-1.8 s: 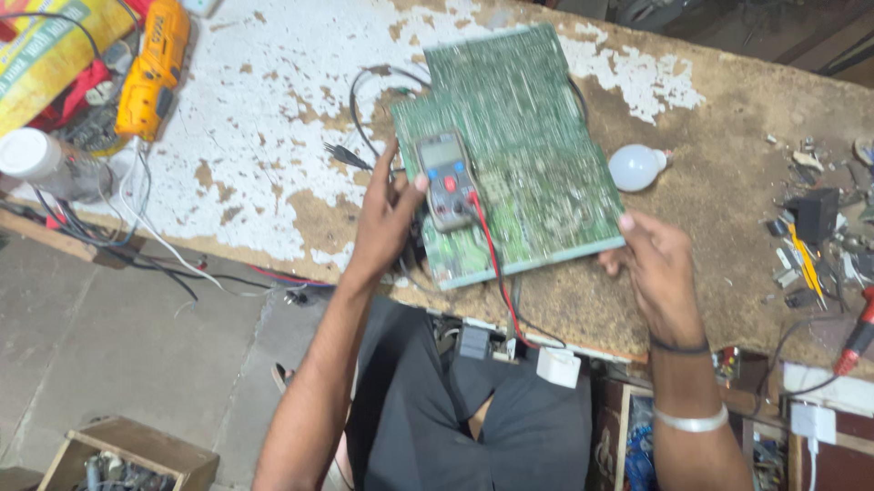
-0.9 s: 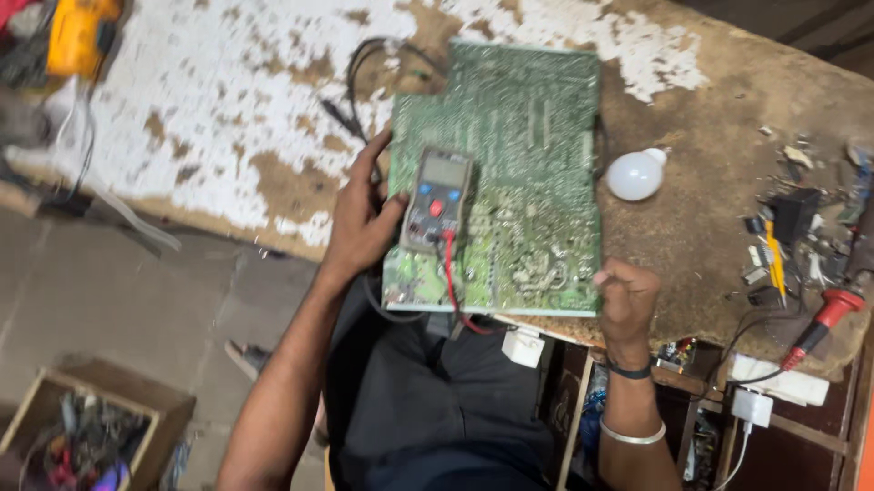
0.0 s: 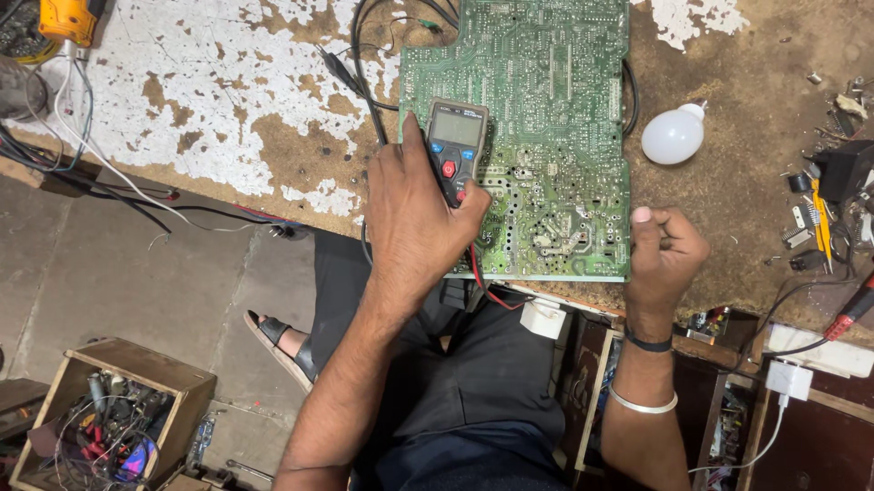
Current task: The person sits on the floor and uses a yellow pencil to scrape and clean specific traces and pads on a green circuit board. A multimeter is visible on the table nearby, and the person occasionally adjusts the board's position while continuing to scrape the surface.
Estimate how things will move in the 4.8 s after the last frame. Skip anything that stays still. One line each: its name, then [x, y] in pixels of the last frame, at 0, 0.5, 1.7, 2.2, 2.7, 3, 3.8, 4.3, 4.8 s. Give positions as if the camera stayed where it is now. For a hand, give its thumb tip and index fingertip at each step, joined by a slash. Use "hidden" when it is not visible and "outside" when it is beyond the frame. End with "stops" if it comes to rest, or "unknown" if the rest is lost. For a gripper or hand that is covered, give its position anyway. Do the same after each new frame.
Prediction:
grey digital multimeter: [455, 153] [511, 201] hidden hidden hidden hidden [336, 167] stops
grey plug adapter: hidden hidden hidden hidden hidden hidden hidden [397, 323] [463, 289]
red test lead with probe: [485, 286] hidden [388, 284] [447, 298] stops
left hand: [469, 190]/[401, 118] [517, 234]/[480, 177] [268, 124]/[273, 133] [222, 166]/[192, 166] [460, 306]/[445, 283] [462, 315]/[437, 306] unknown
right hand: [642, 214]/[633, 236] [478, 332]/[517, 286] unknown

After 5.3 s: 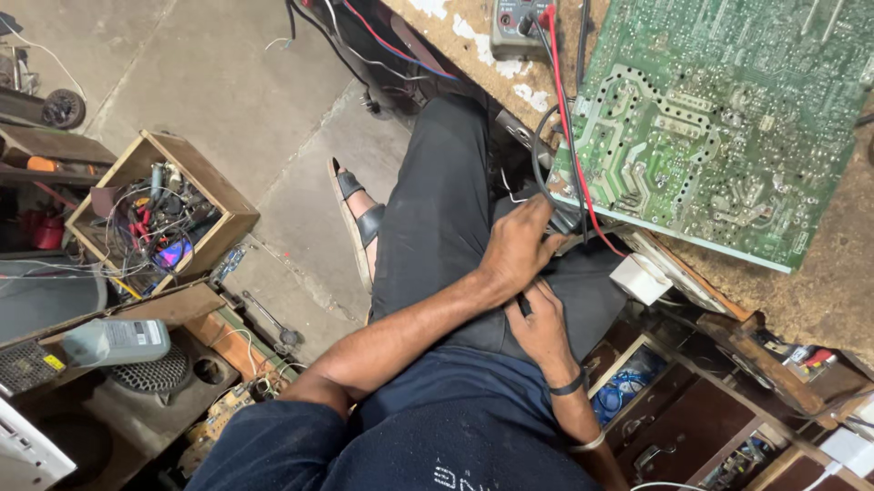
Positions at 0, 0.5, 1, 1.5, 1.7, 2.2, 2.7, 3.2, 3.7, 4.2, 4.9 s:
left hand: [564, 235]/[554, 197] [518, 241]/[503, 206] [580, 346]/[593, 332] [664, 423]/[686, 369] [683, 459]/[643, 449] [694, 454]/[687, 454] [786, 368]/[761, 381] [690, 414]/[695, 397] [654, 361]/[654, 357] [599, 307]/[605, 296] [574, 285]/[575, 287]
right hand: [502, 291]/[507, 267] [649, 378]/[644, 353] [800, 421]/[793, 398] [792, 404]/[757, 404] [790, 486]/[781, 419] [640, 413]/[654, 380] [548, 393]/[532, 400] [573, 385]/[580, 355] [622, 363]/[625, 340] [623, 292]/[624, 285] [631, 298]/[624, 321]

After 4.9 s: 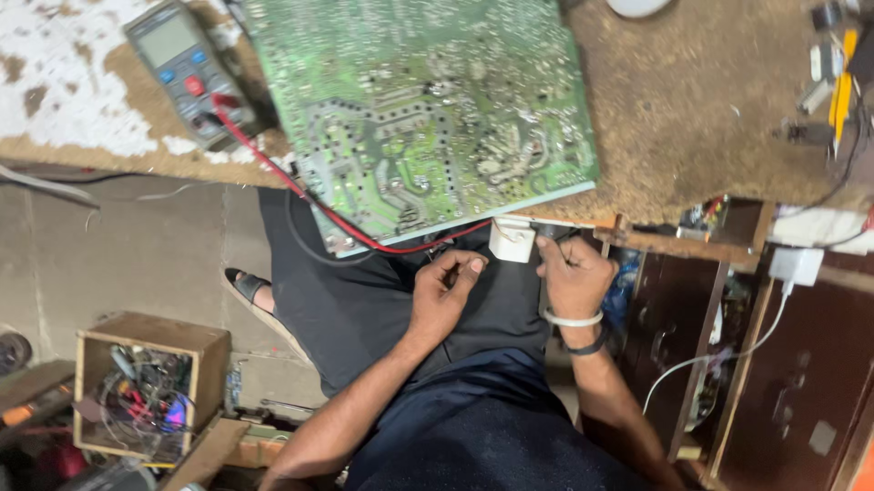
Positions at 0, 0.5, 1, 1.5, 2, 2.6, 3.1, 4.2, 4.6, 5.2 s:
green circuit board: [423, 82] [423, 82] [423, 82] [423, 82] [423, 82] [423, 82] [423, 82] [415, 81] [420, 86] [415, 98]
yellow pencil-like tweezers: [841, 102] [841, 102] [841, 102] [841, 102] [841, 102] [841, 102] [841, 102] hidden hidden [867, 71]
red test lead with probe: [369, 243] [369, 243] [369, 243] [405, 266] [423, 294] [369, 320] [370, 357] [457, 360] stops
black test lead with probe: hidden hidden [377, 190] [397, 243] [387, 285] [410, 343] [394, 370] [420, 294] stops
left hand: [483, 258]/[487, 258] [367, 244]/[372, 252] [370, 241]/[369, 240] [447, 291]/[456, 262] [410, 313]/[441, 322] [467, 354]/[451, 297] [146, 309]/[188, 356] [347, 220]/[340, 175] [368, 214]/[351, 170] [349, 222]/[319, 164]
right hand: [544, 234]/[551, 258] [681, 189]/[669, 215] [474, 250]/[490, 211] [447, 283]/[442, 246] [476, 316]/[478, 292] [420, 343]/[417, 320] [456, 372]/[443, 349] [854, 138]/[852, 134] [855, 139]/[858, 126] [848, 81]/[858, 77]

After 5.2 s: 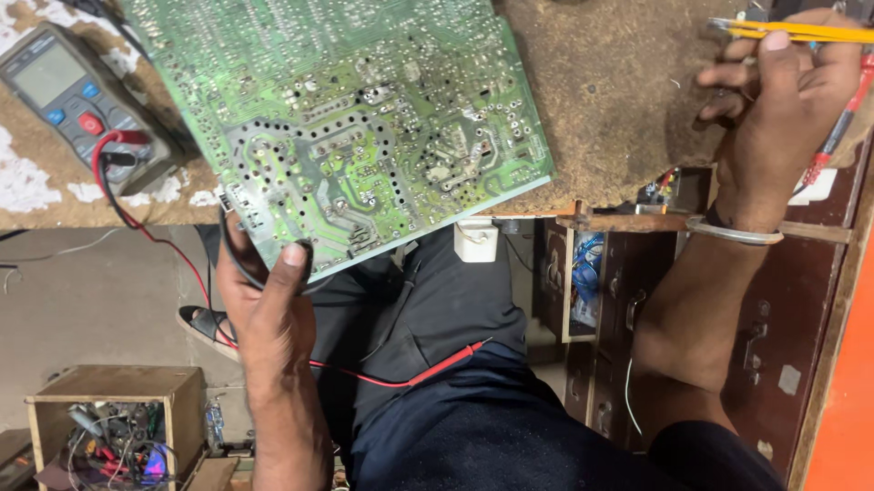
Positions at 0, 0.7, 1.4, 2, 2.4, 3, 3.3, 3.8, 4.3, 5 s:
green circuit board: [348, 109] [352, 120] [365, 119] [365, 116] [340, 111] [330, 107] [323, 106] [347, 115] [396, 130] [375, 143]
yellow pencil-like tweezers: [792, 30] [780, 92] [708, 67] [540, 147] [415, 196] [381, 217] [371, 235] [399, 241] [494, 259] [522, 260]
left hand: [300, 248]/[259, 189] [298, 249]/[258, 192] [271, 250]/[228, 205] [226, 228]/[197, 142] [225, 243]/[222, 135] [233, 242]/[229, 136] [224, 237]/[231, 139] [222, 242]/[230, 138] [249, 228]/[246, 147] [366, 270]/[208, 145]
right hand: [775, 41]/[783, 36] [772, 77]/[772, 68] [700, 83]/[682, 73] [590, 114]/[541, 105] [429, 189]/[428, 160] [393, 215]/[390, 198] [383, 222]/[378, 201] [410, 216]/[407, 201] [472, 238]/[473, 220] [496, 251]/[504, 239]

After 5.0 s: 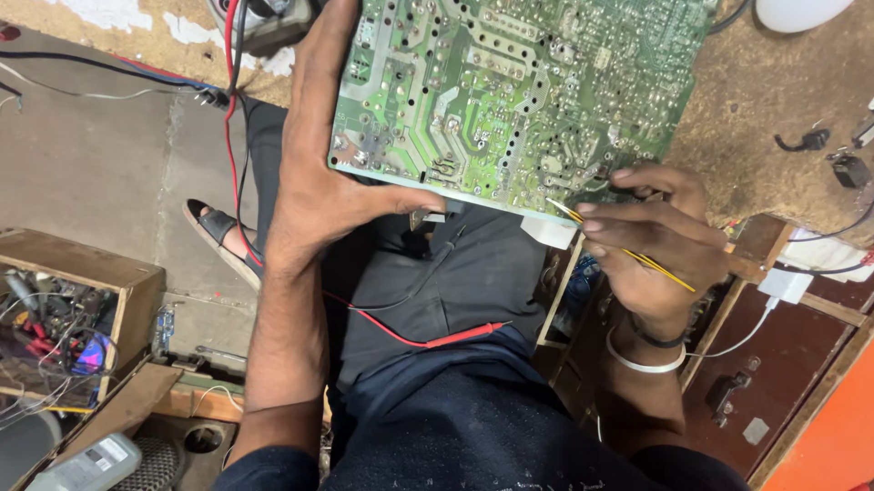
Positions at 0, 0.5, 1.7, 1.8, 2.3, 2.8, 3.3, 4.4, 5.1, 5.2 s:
green circuit board: [526, 82] [525, 94] [514, 38] [516, 36] [514, 38] [511, 38] [526, 10] outside stops
yellow pencil-like tweezers: [625, 248] [626, 250] [631, 221] [654, 206] [639, 225] [649, 209] [666, 4] [643, 21] stops
left hand: [444, 214]/[341, 23] [428, 218]/[333, 49] [388, 193]/outside [477, 184]/[440, 45] [538, 213]/[523, 61] [539, 208]/[525, 61] [541, 200]/[525, 57] [567, 203]/[525, 124] [561, 195]/[523, 116] [560, 193]/[523, 115]
right hand: [574, 234]/[589, 224] [567, 240]/[584, 224] [588, 204]/[599, 195] [609, 191]/[619, 184] [600, 208]/[614, 202] [601, 188]/[614, 184] outside [537, 38]/[545, 24] [535, 33]/[539, 22] [540, 28]/[539, 16]

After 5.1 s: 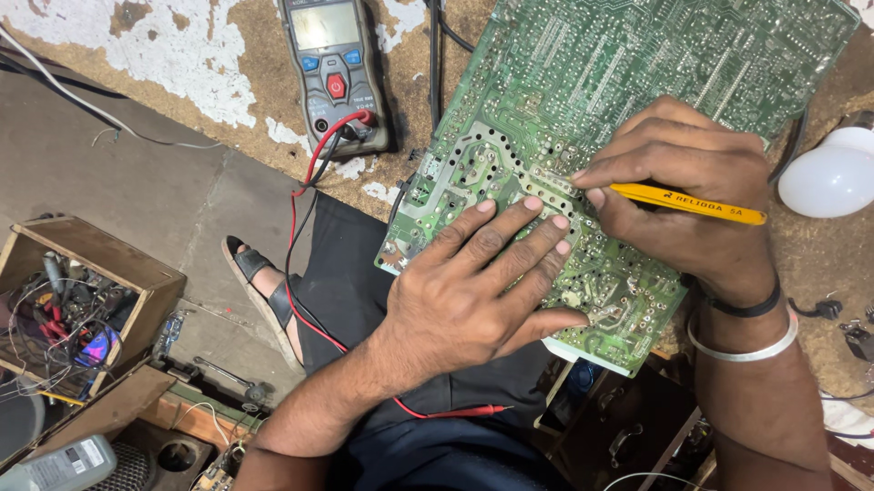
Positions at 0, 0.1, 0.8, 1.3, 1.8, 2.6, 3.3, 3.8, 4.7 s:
green circuit board: [615, 130] [614, 130] [609, 133] [611, 136] [607, 138] [597, 145] [636, 141] stops
yellow pencil-like tweezers: [676, 200] [674, 199] [680, 177] [674, 179] [670, 179] [632, 180] [635, 178] [634, 179] [624, 184]
left hand: [581, 326]/[557, 248] [580, 325]/[557, 247] [581, 321]/[558, 244] [580, 320]/[555, 244] [580, 319]/[555, 243] [556, 311]/[543, 245] unknown
right hand: [580, 186]/[585, 179] [585, 182]/[586, 174] [583, 183]/[585, 169] [572, 177]/[580, 170] [572, 180]/[577, 172] [566, 191]/[562, 178] [564, 189]/[558, 175] [563, 189]/[558, 175] [556, 198]/[554, 181]

